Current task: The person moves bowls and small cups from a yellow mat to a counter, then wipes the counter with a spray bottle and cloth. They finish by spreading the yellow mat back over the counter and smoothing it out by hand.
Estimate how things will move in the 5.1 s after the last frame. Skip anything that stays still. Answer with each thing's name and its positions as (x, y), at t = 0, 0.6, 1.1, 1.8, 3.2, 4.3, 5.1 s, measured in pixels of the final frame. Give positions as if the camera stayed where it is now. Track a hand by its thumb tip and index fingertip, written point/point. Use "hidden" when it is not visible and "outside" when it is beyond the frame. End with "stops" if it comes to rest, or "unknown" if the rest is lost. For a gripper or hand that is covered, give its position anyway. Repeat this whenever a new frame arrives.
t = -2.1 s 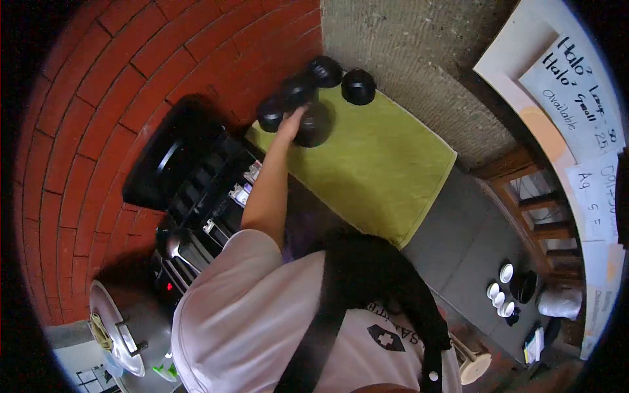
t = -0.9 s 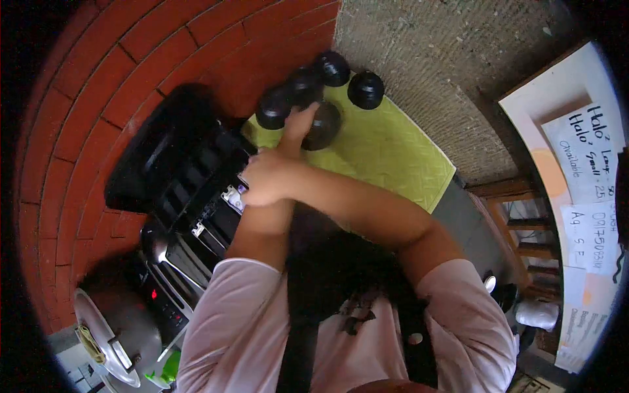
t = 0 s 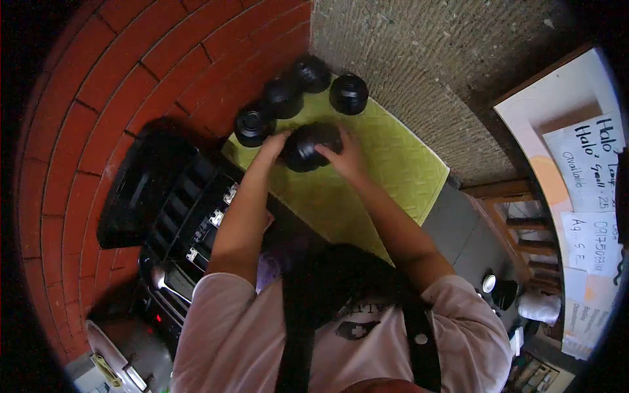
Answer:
stack of black bowls: (312, 146) (338, 149) (335, 170) (348, 164) (507, 255) stops
black bowl: hidden hidden (361, 148) (477, 301) hidden hidden hidden
left hand: (291, 130)/(286, 132) (341, 151)/(334, 137) (364, 187)/(350, 168) (373, 182)/(363, 158) (502, 271)/(513, 266) (342, 130)/(347, 131) (335, 79)/(340, 84)
right hand: (319, 145)/(339, 120) (350, 152)/(368, 127) (373, 155)/(383, 143) (479, 310)/(479, 301) (496, 291)/(499, 282) outside (468, 327)/(472, 308)

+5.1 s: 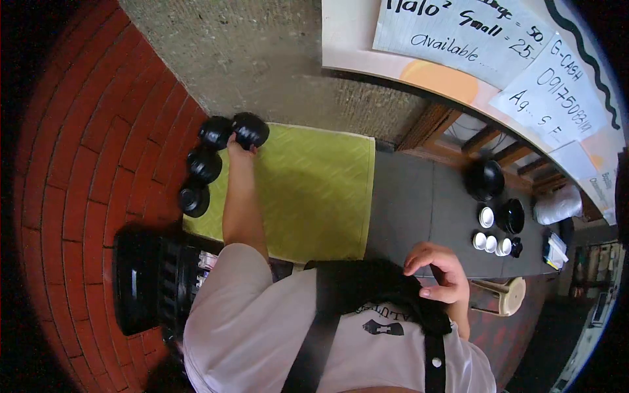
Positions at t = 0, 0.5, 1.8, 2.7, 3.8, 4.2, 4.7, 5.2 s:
stack of black bowls: (250, 131) (248, 130) (455, 168) hidden hidden hidden hidden hidden
stack of black bowls: (194, 197) (194, 197) (194, 197) (194, 197) (194, 201) (191, 212) (193, 202) (190, 217)
left hand: (230, 128)/(239, 128) (227, 120)/(240, 117) (460, 190)/(466, 181) (349, 324)/(344, 318) (268, 380)/(265, 379) (269, 379)/(266, 377) (264, 377)/(261, 374) (258, 356)/(256, 352)
right hand: (418, 292)/(411, 269) (405, 273)/(401, 254) (459, 201)/(453, 193) (424, 201)/(420, 194) (196, 191)/(193, 182) (193, 200)/(194, 194) (193, 194)/(190, 183) (196, 200)/(194, 195)

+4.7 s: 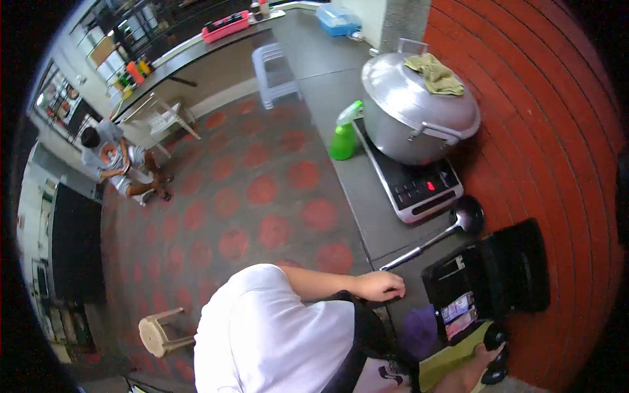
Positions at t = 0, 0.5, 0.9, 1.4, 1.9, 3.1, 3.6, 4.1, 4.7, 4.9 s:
stack of black bowls: (494, 337) (494, 342) outside outside outside outside outside outside hidden hidden
stack of black bowls: (497, 361) (497, 361) (497, 361) (497, 359) (496, 361) (495, 358) (472, 377) outside outside outside
left hand: (395, 293)/(399, 292) (411, 313)/(415, 315) (466, 355)/(469, 354) (507, 349)/(503, 355) (508, 358)/(501, 360) (506, 350)/(499, 355) (486, 366)/(483, 364) outside outside outside
right hand: (496, 338)/(501, 335) (494, 350)/(496, 347) outside outside outside outside outside outside outside outside

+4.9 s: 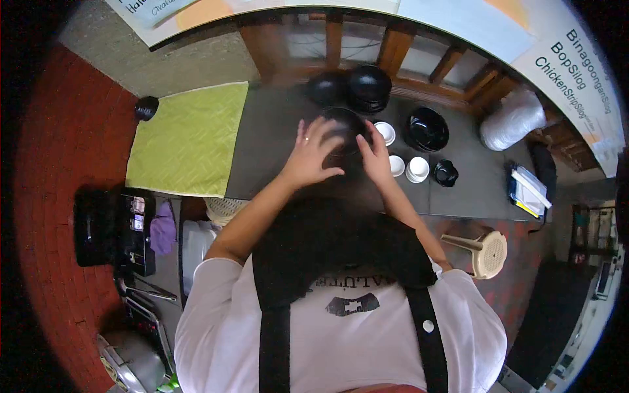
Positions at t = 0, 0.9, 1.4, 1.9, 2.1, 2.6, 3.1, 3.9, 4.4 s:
stack of black bowls: (341, 133) (344, 92) (363, 85) (371, 86) stops
stack of black bowls: (146, 108) (146, 108) (146, 108) (147, 108) (148, 108) (150, 110) (214, 121) (329, 72) (327, 79)
left hand: (339, 160)/(337, 136) (313, 120)/(322, 116) (173, 129)/(178, 127) (129, 116)/(137, 104) (129, 112)/(140, 103) (134, 108)/(142, 102) (187, 104)/(204, 101) (322, 94)/(331, 81) (225, 167)/(207, 157)
right hand: (360, 135)/(368, 120) (360, 82)/(363, 76) (339, 73)/(342, 66) (283, 95)/(289, 84) (289, 103)/(298, 91) (287, 120)/(294, 113) (298, 133)/(301, 128) (326, 155)/(327, 137) (299, 158)/(289, 142)

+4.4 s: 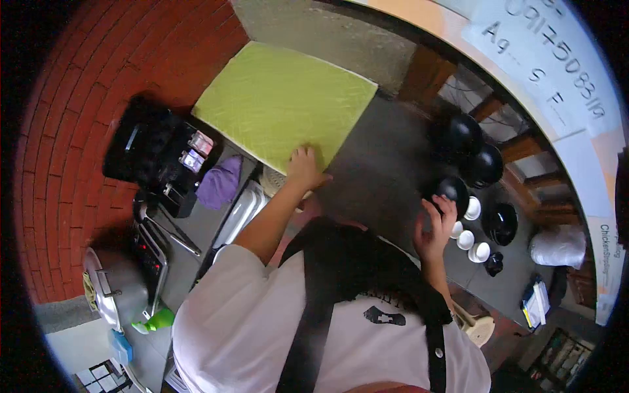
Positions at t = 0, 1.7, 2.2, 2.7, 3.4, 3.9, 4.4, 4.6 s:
yellow mat: (285, 106) (319, 383) (340, 382) outside (349, 366) (377, 292) (482, 354) (515, 345)
left hand: (330, 164)/(315, 144) (384, 392)/(393, 392) outside outside (347, 345)/(351, 344) (367, 319)/(375, 310) (416, 313)/(425, 309) (424, 310)/(431, 305)
right hand: (422, 212)/(426, 197) outside outside outside (359, 387)/(365, 379) (366, 319)/(389, 304) (508, 371)/(519, 363) (560, 349)/(565, 342)

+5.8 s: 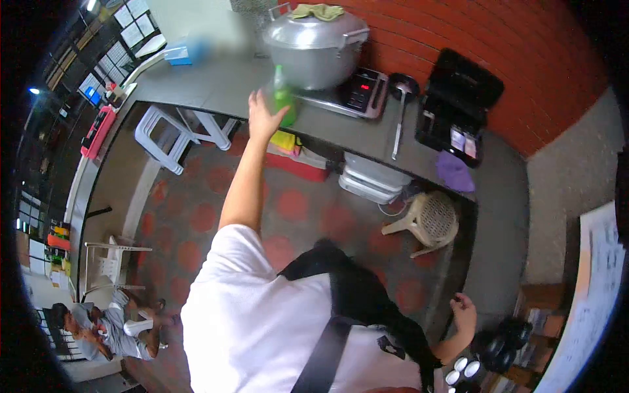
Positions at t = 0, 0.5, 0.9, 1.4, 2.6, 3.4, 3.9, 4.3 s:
green spray bottle: (283, 99) (282, 103) (366, 125) (487, 185) (499, 227) (496, 172) (482, 158) (477, 147)
purple cloth: (455, 172) (455, 172) (452, 168) (502, 249) (533, 298) (517, 260) (522, 248) (490, 189)
left hand: (287, 105)/(259, 87) (291, 86)/(280, 75) (382, 110)/(380, 100) (510, 169)/(503, 166) (518, 241)/(514, 233) (508, 176)/(510, 169) (497, 160)/(493, 152) (492, 147)/(487, 140)
right hand: (452, 301)/(459, 293) (455, 201)/(460, 195) (462, 174)/(470, 166) (518, 253)/(514, 248) (546, 306)/(547, 303) (518, 236)/(524, 241) (522, 234)/(528, 232) (495, 192)/(495, 183)

